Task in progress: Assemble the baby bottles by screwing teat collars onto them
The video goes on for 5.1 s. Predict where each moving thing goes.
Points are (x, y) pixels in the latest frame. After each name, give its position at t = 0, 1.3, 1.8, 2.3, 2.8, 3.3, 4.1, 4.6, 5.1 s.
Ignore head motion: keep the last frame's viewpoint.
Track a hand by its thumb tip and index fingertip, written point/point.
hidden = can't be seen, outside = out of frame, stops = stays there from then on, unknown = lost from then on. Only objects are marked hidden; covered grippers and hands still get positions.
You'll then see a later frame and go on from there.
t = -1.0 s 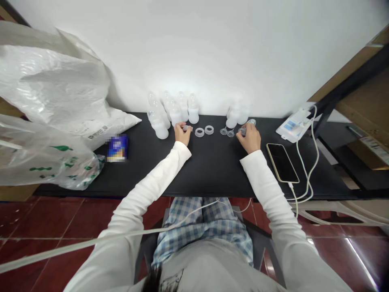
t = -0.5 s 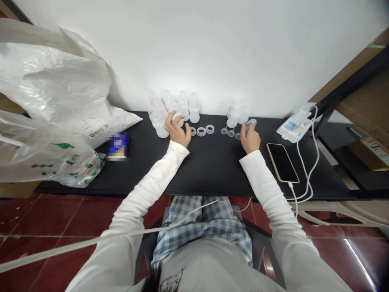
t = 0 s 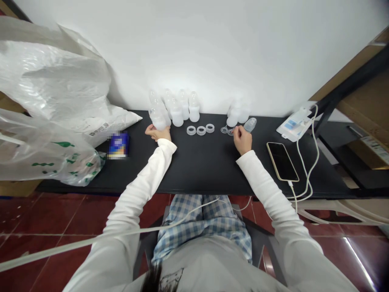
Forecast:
translucent baby bottle body: (160, 122) (203, 141) (200, 137) (195, 131) (191, 122) (217, 115) (224, 112) stops
teat collar with clear cap: (155, 110) (220, 142) (217, 137) (216, 135) (228, 134) (244, 131) (237, 130) (225, 138) (222, 132)
left hand: (169, 128)/(153, 125) (208, 144)/(202, 135) (193, 126)/(194, 133) (184, 122)/(187, 128) (196, 127)/(191, 121) (220, 120)/(215, 113) (225, 128)/(226, 129) (224, 143)/(223, 143) (218, 132)/(215, 136)
right hand: (235, 127)/(233, 134) (227, 129)/(221, 141) (213, 144)/(215, 129) (217, 139)/(217, 134) (223, 137)/(230, 129) (240, 131)/(249, 131) (236, 126)/(241, 130) (231, 128)/(229, 139) (225, 130)/(227, 134)

